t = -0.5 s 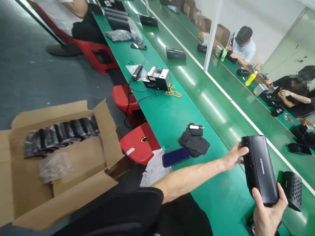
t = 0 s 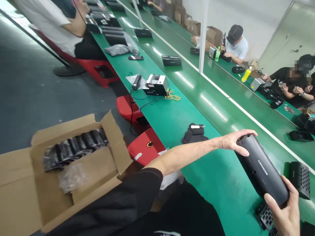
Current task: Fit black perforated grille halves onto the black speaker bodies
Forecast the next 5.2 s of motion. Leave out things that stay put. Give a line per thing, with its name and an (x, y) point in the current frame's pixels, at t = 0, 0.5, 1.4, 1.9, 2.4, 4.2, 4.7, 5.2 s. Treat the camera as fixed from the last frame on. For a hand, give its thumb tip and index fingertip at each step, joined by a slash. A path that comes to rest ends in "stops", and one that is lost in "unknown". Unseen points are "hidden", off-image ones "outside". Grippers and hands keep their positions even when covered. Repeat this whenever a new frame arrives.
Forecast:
black speaker body: (263, 169) (265, 170) (259, 180) (250, 177) (243, 175) (284, 157) stops
black perforated grille half: (252, 172) (251, 169) (264, 168) (253, 169) (245, 171) (287, 157) stops
black mesh fabric sheet: hidden hidden hidden hidden hidden hidden (199, 145) (207, 149)
left hand: (248, 156)/(257, 137) (245, 160)/(245, 141) (244, 172)/(245, 145) (242, 160)/(238, 148) (240, 154)/(234, 157) (227, 199)/(241, 179) (184, 145)/(184, 147) (197, 146)/(193, 142)
right hand: (268, 192)/(285, 178) (257, 185)/(280, 170) (269, 199)/(282, 183) unknown

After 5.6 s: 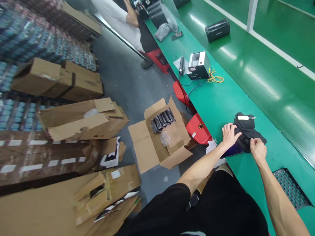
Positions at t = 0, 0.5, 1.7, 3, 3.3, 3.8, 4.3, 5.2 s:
black perforated grille half: (289, 189) (289, 189) (307, 194) outside outside outside outside (208, 225)
black mesh fabric sheet: (253, 139) (271, 147) (290, 187) outside outside (309, 220) (283, 213) (224, 193)
left hand: (241, 133)/(236, 128) (239, 131)/(236, 125) (281, 176)/(283, 172) (313, 189)/(305, 179) (308, 187)/(301, 179) (299, 191)/(291, 181) (273, 187)/(268, 177) (207, 185)/(211, 175)
right hand: (251, 139)/(251, 142) (281, 151)/(279, 155) unknown

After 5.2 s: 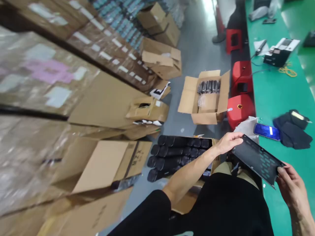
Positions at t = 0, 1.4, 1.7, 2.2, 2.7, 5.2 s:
black perforated grille half: (257, 160) (155, 204) (168, 211) (153, 179) (216, 142) (272, 170)
black mesh fabric sheet: (257, 160) (161, 200) (173, 208) (161, 174) (218, 141) hidden
black speaker body: hidden (163, 146) (166, 146) (198, 148) (250, 148) (290, 180)
left hand: (247, 142)/(247, 140) (149, 218)/(160, 192) (163, 224)/(170, 203) (150, 178)/(161, 165) (207, 134)/(222, 138) (259, 160)/(271, 143)
right hand: (278, 167)/(279, 166) (165, 153)/(167, 140) (167, 151)/(167, 141) (199, 137)/(204, 139) (252, 138)/(261, 123) (269, 188)/(314, 188)

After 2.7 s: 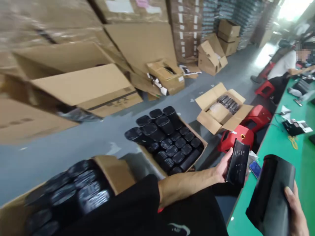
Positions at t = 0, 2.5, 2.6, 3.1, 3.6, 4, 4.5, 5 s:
black perforated grille half: (238, 163) outside outside outside outside outside outside outside
black speaker body: (272, 195) outside outside outside outside outside outside outside
left hand: (230, 148)/(245, 163) (293, 217)/(298, 207) outside outside outside outside outside outside
right hand: (286, 187)/(288, 178) outside outside outside outside outside outside outside

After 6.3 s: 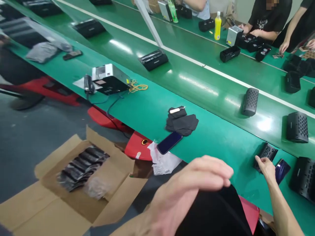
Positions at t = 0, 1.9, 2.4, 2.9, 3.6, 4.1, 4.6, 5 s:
black perforated grille half: (266, 156) (216, 153) (216, 153) (216, 153) (216, 153) (223, 152) (217, 152) (206, 154)
black mesh fabric sheet: hidden (191, 119) (215, 114) (228, 120) (223, 150) (221, 156) (218, 154) (206, 154)
right hand: (258, 157)/(261, 162) (193, 112)/(197, 115) (219, 114)/(223, 116) (231, 120)/(233, 120) (241, 146)/(232, 150) (230, 151)/(234, 150) (228, 148)/(231, 149) (215, 148)/(217, 145)

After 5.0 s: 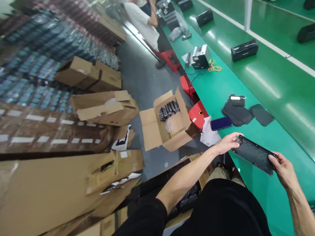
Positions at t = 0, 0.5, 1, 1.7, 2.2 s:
black perforated grille half: (254, 155) (219, 159) (180, 171) (158, 171) (154, 186)
black mesh fabric sheet: (254, 155) (218, 159) (177, 173) (153, 175) (148, 192)
left hand: (242, 148)/(244, 137) (202, 157)/(204, 148) (161, 182)/(162, 169) (138, 196)/(141, 183) (141, 219)/(137, 211)
right hand: (269, 156)/(268, 154) (227, 154)/(233, 150) (183, 166)/(192, 158) (154, 164)/(162, 154) (146, 179)/(150, 171)

